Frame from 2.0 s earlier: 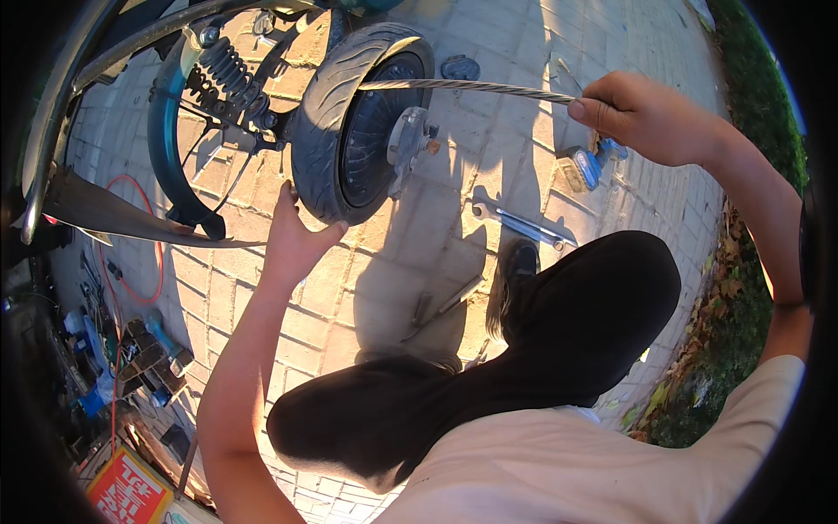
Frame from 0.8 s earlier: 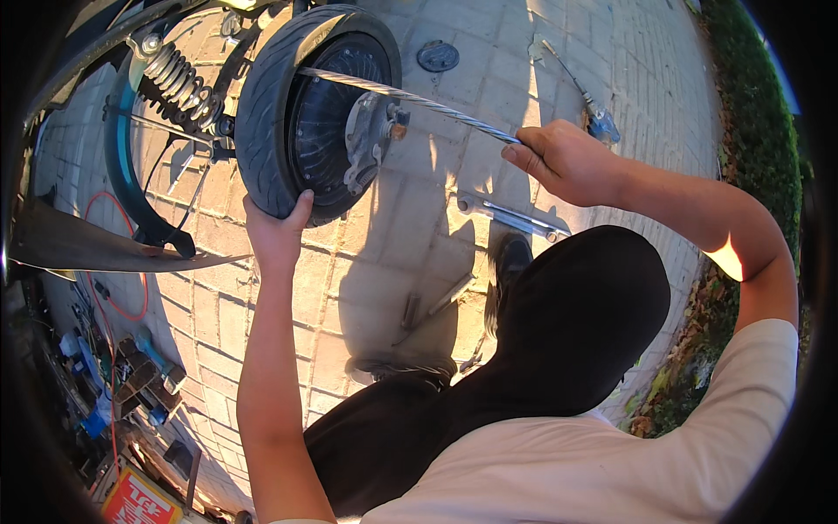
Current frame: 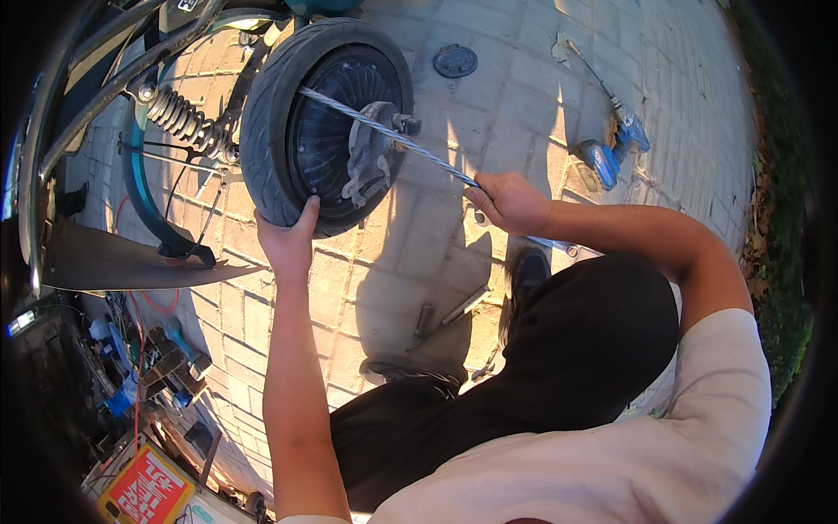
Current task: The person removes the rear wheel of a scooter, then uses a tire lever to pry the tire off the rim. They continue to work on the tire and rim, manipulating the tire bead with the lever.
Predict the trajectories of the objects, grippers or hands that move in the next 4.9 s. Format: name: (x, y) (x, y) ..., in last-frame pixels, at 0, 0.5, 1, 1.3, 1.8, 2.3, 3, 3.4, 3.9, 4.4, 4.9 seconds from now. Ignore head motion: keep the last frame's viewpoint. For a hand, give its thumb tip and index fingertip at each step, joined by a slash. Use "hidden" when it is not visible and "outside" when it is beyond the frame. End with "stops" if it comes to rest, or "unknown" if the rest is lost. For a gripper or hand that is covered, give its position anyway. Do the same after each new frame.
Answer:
scooter hub-motor wheel with black tire: (327, 127) (324, 128) (328, 130) (327, 130) (328, 132) (323, 134) (335, 134) (344, 147) (347, 162) (337, 166) (320, 168)
long twisted steel pry bar: (399, 139) (369, 145) (321, 245) (309, 222) (348, 182) (350, 217) stops
smooth steel tire lever: (553, 242) (553, 242) (553, 242) (553, 242) (553, 242) (553, 242) (544, 231) (551, 213) (486, 25) (286, 44) (214, 66)
left hand: (316, 197)/(276, 190) (317, 197)/(278, 191) (305, 196)/(272, 196) (320, 202)/(272, 198) (320, 211)/(269, 207) (313, 212)/(263, 211) (304, 65)/(261, 78) (295, 90)/(260, 104) (306, 126)/(271, 113) (315, 146)/(273, 128) (299, 157)/(261, 140)
right hand: (465, 196)/(483, 196) (414, 197)/(425, 191) (350, 283)/(382, 284) (326, 276)/(349, 271) (376, 218)/(395, 212) (500, 199)/(511, 188) (546, 236)/(548, 231) (546, 225)/(544, 216) (475, 61)/(471, 58) (422, 22)/(423, 24) (362, 20)/(371, 14)

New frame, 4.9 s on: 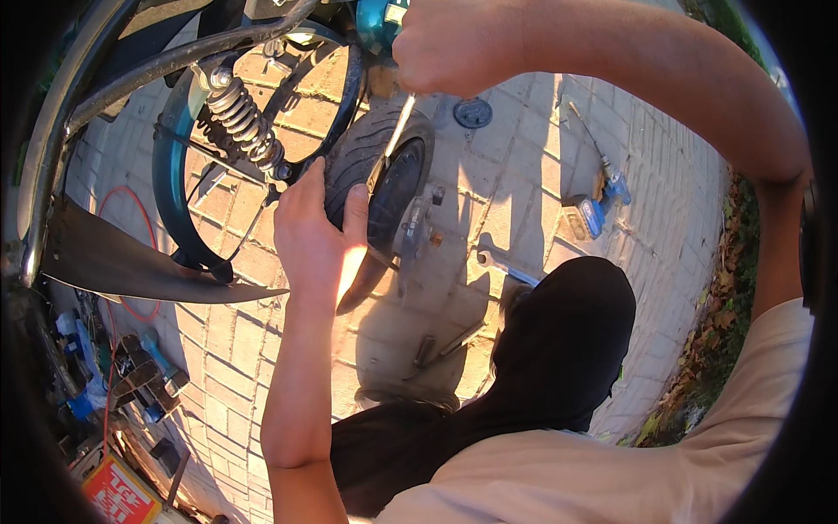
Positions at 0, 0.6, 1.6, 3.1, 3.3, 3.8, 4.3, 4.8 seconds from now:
scooter hub-motor wheel with black tire: (377, 203) (378, 210) (370, 196) (369, 189) (373, 185) stops
smooth steel tire lever: (411, 102) (427, 127) (499, 161) (424, 174) (425, 167) (421, 161) (447, 204) (407, 242)
left hand: (361, 189)/(317, 164) (365, 194)/(322, 168) (369, 244)/(312, 165) (353, 217)/(298, 145) (362, 220)/(308, 148) (366, 213)/(305, 150) (371, 208)/(312, 141) (375, 205)/(338, 131)
right hand: (450, 78)/(455, 74) (460, 100)/(461, 104) (489, 180)/(477, 163) (429, 204)/(432, 197) (429, 194)/(438, 194) (434, 181)/(437, 171) (481, 251)/(486, 247) (387, 301)/(401, 308)

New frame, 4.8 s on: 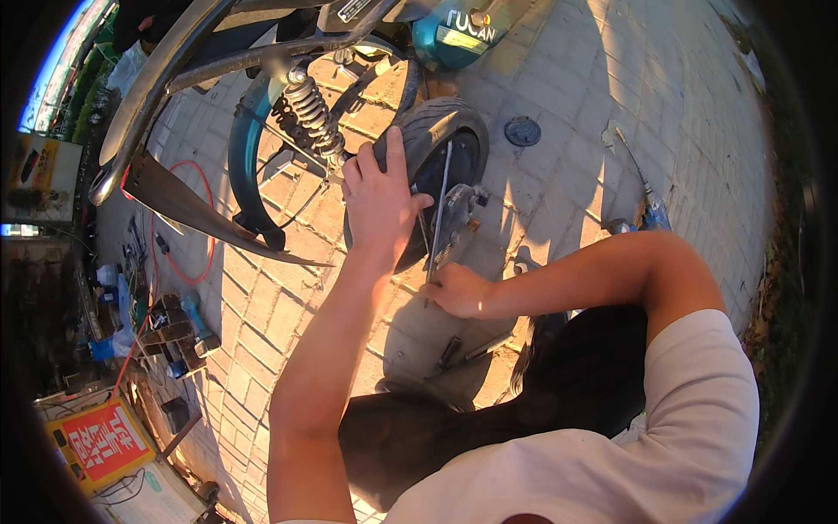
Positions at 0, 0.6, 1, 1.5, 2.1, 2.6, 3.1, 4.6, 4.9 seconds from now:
scooter hub-motor wheel with black tire: (422, 183) (431, 182) (429, 184) (428, 180) (428, 192) (430, 192) (435, 189) stops
curved tire lever with thick tubular handle: (477, 352) (477, 352) (477, 352) (477, 350) (562, 162) (550, 151) (535, 122) (528, 132) (529, 128)
left hand: (420, 199)/(392, 130) (430, 193)/(405, 113) (412, 196)/(390, 118) (421, 198)/(382, 134) (415, 127)/(369, 133) (429, 141)/(378, 137) (442, 164)/(392, 147) (433, 173)/(388, 148) (443, 176)/(395, 149)
right hand: (421, 290)/(433, 301) (398, 272)/(411, 292) (428, 325)/(444, 316) (502, 345)/(504, 341) (595, 185)/(586, 172) (579, 179)/(569, 154) (571, 129)/(564, 113) (573, 158)/(568, 144) (576, 134)/(566, 120)

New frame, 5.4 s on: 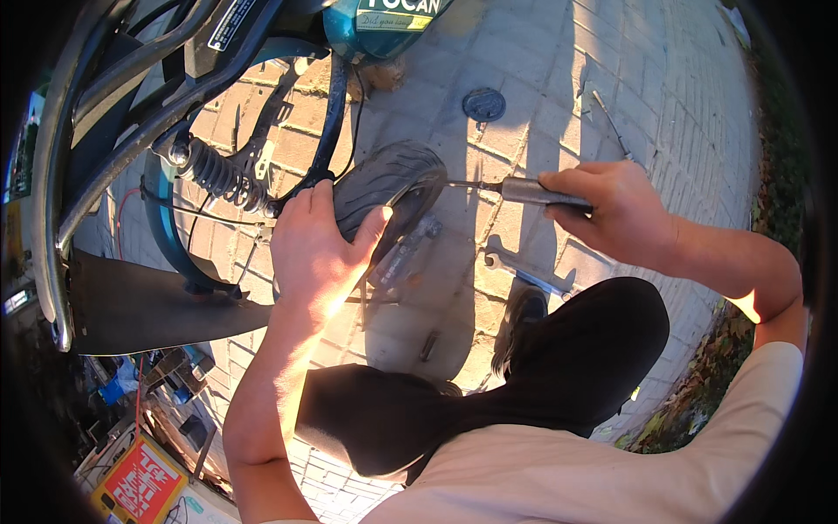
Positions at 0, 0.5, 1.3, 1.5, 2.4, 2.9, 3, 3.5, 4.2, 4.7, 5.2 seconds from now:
scooter hub-motor wheel with black tire: (382, 216) (377, 216) (380, 214) (375, 214) (359, 219) (366, 223) (364, 214) (353, 215) (375, 219) (389, 206) (386, 218)
curved tire lever with thick tubular handle: (498, 189) (468, 129) (465, 130) (483, 178) (468, 242) (441, 247) (426, 235) (441, 230) (467, 92) hidden hidden
left hand: (381, 212)/(328, 186) (373, 217)/(319, 189) (377, 221)/(324, 193) (373, 221)/(318, 195) (382, 186)/(321, 171) (388, 173)/(331, 168) (380, 161)/(326, 159) (399, 148)/(349, 144) (434, 105)/(379, 81) (398, 224)/(339, 186) (364, 296)/(324, 262)
right hand: (557, 216)/(547, 187) (524, 109)/(507, 93) (518, 103)/(503, 89) (544, 187)/(531, 166) (486, 282)/(486, 266) (432, 297)/(438, 306) (413, 273)/(426, 281) (427, 271)/(432, 275) (472, 90)/(460, 95) (417, 141)/(412, 117) (428, 132)/(424, 110)

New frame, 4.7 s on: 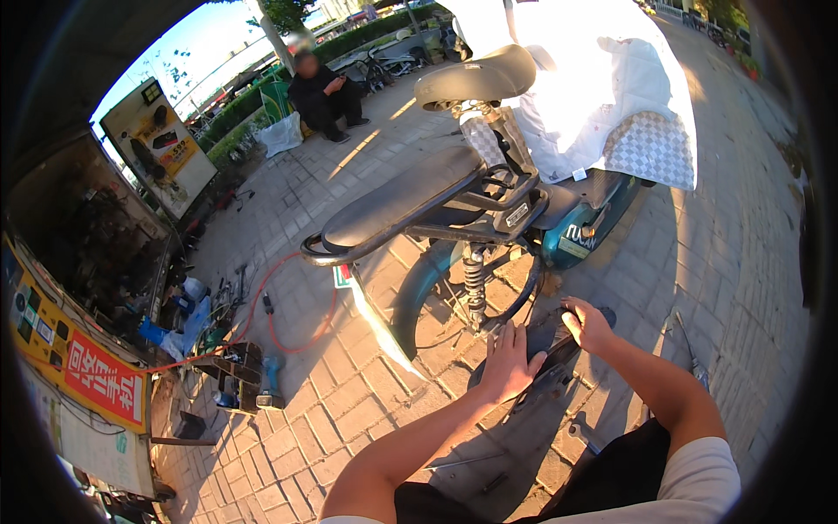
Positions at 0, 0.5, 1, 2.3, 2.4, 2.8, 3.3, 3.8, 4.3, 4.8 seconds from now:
smooth steel tire lever: (465, 460) (465, 460) (465, 460) (465, 460) (465, 460) (465, 460) (507, 444) (599, 324) (604, 336) (594, 363)
left hand: (541, 355)/(517, 325) (492, 402)/(474, 373) (496, 407)/(481, 378) (499, 374)/(474, 348) (505, 366)/(481, 346) (521, 360)/(494, 333) (504, 361)/(478, 335) (502, 364)/(478, 339) (492, 376)/(472, 345) (486, 367)/(469, 336)
right hand: (564, 317)/(564, 305) (571, 314)/(571, 302) (588, 299)/(589, 310) (582, 365)/(591, 377) (560, 432)/(575, 434) (460, 460)/(459, 468) (506, 443)/(506, 451) (596, 320)/(597, 322) (591, 341)/(590, 336) (583, 369)/(584, 353)

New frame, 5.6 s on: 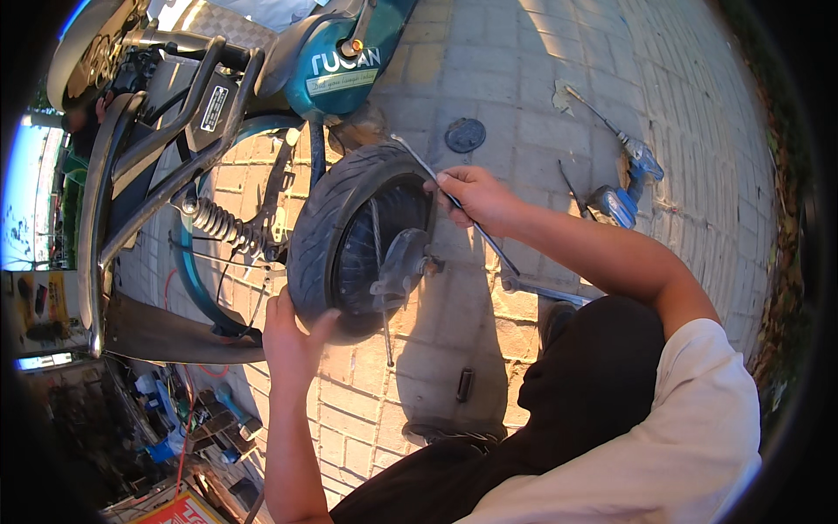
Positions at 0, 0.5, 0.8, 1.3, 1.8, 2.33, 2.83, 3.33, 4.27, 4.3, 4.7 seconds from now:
long twisted steel pry bar: (382, 280) (382, 280) (382, 280) (382, 280) (382, 280) (382, 280) (382, 280) (382, 280) (470, 331) (487, 333) (463, 215)
smooth steel tire lever: (457, 204) (482, 240) (456, 224) (501, 182) (518, 179) (471, 205) (529, 247) (539, 270) (555, 314) stops
left hand: (335, 316)/(293, 287) (338, 313)/(299, 282) (338, 308)/(306, 289) (340, 313)/(301, 282) (334, 312)/(299, 283) (334, 309)/(299, 282) (332, 306)/(297, 280) (347, 272)/(302, 261) (347, 232)/(310, 214) (346, 233)/(310, 216) (349, 242)/(315, 230)
right hand: (438, 181)/(427, 194) (458, 208)/(444, 222) (438, 189)/(424, 199) (474, 171)/(469, 185) (487, 159)/(485, 176) (449, 181)/(446, 201) (517, 249)/(525, 259) (479, 329)/(486, 317) (519, 394)/(519, 386) (546, 398)/(547, 383) (586, 262)/(552, 229)

